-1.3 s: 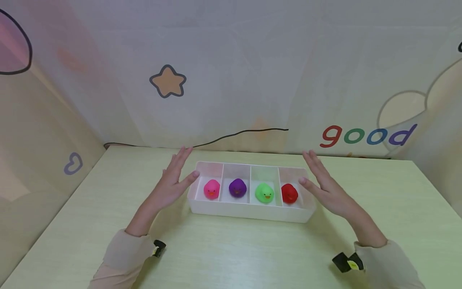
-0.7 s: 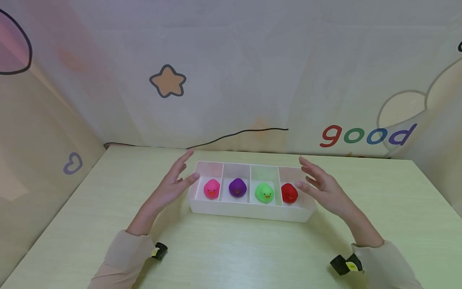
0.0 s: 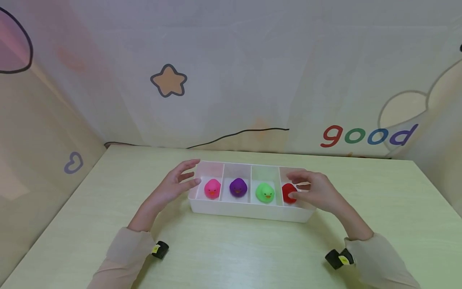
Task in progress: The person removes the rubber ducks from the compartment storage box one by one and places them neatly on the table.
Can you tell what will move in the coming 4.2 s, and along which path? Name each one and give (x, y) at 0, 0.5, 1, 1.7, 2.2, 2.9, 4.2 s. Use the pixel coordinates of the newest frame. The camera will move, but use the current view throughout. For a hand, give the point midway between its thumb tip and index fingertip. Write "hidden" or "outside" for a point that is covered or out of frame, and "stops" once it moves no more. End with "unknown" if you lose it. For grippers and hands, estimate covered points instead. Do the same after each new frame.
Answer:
red rubber duck: (289, 193) (289, 193) (289, 193) (290, 194) (290, 192) (302, 173) (312, 164)
left hand: (205, 168) (205, 176) stops
right hand: (287, 182) (285, 187) (291, 184) (285, 192) (287, 188) (302, 169) (311, 158)

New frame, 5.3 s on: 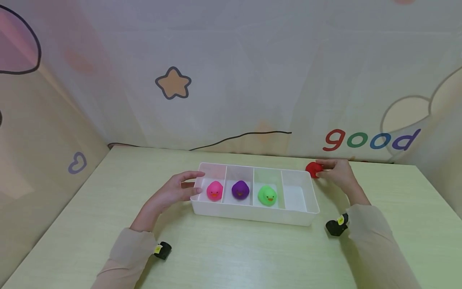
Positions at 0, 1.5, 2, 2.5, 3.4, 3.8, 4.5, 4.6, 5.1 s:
green rubber duck: (267, 195) (267, 195) (267, 195) (267, 195) (267, 196) (266, 194) (274, 182) (277, 180) (292, 171)
right hand: (314, 165) (286, 179) (276, 185) (267, 189) (266, 193) (267, 191) (277, 180) (280, 178) (295, 169)

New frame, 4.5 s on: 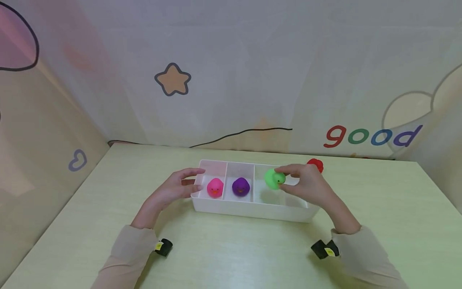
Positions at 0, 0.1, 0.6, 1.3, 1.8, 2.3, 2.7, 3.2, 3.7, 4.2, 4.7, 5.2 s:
green rubber duck: (274, 179) (277, 177) (293, 168) (315, 161) (325, 161) (332, 162) (332, 164) (332, 168) stops
right hand: (278, 177) (280, 176) (295, 166) (314, 158) (324, 157) (329, 156) (329, 159) (330, 162) (330, 164) (331, 159) (319, 155) (292, 166)

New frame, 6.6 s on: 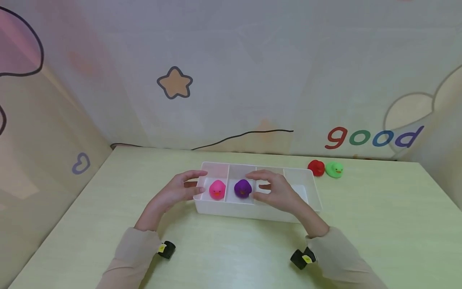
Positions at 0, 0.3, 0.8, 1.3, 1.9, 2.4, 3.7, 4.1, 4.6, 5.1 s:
purple rubber duck: (243, 189) (243, 189) (243, 189) (243, 189) (242, 189) (241, 189) (266, 171) (291, 167) (317, 165) (328, 173)
right hand: (250, 183) (248, 183) (244, 184) (244, 186) (239, 185) (240, 185) (268, 169) (291, 163) (315, 160) (326, 166)

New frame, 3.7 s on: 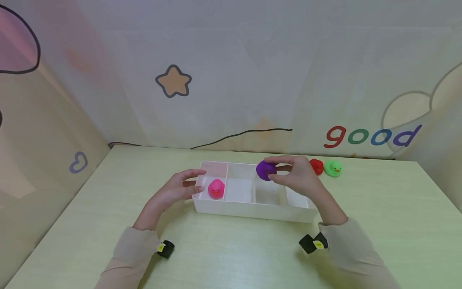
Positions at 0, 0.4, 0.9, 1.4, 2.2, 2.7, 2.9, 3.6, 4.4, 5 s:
purple rubber duck: (266, 170) (290, 165) (316, 164) (328, 171) (321, 181) stops
right hand: (267, 168) (290, 162) (314, 159) (324, 165) (319, 175) (318, 176) (319, 177) (320, 172) (292, 172) (254, 176)

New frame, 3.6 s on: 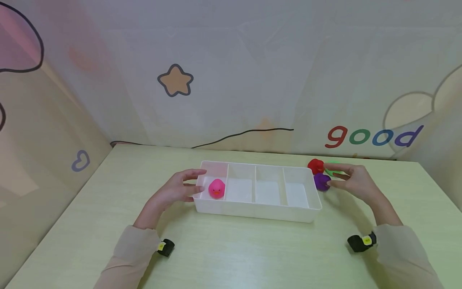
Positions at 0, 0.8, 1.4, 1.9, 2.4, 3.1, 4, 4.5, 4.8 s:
pink rubber duck: (217, 189) (217, 189) (217, 189) (217, 189) (217, 189) (216, 189) (215, 188) (217, 182) (219, 178)
right hand: (322, 172) (293, 172) (255, 175) (233, 174) (222, 179) (215, 184) (215, 183) (219, 178) (223, 174)

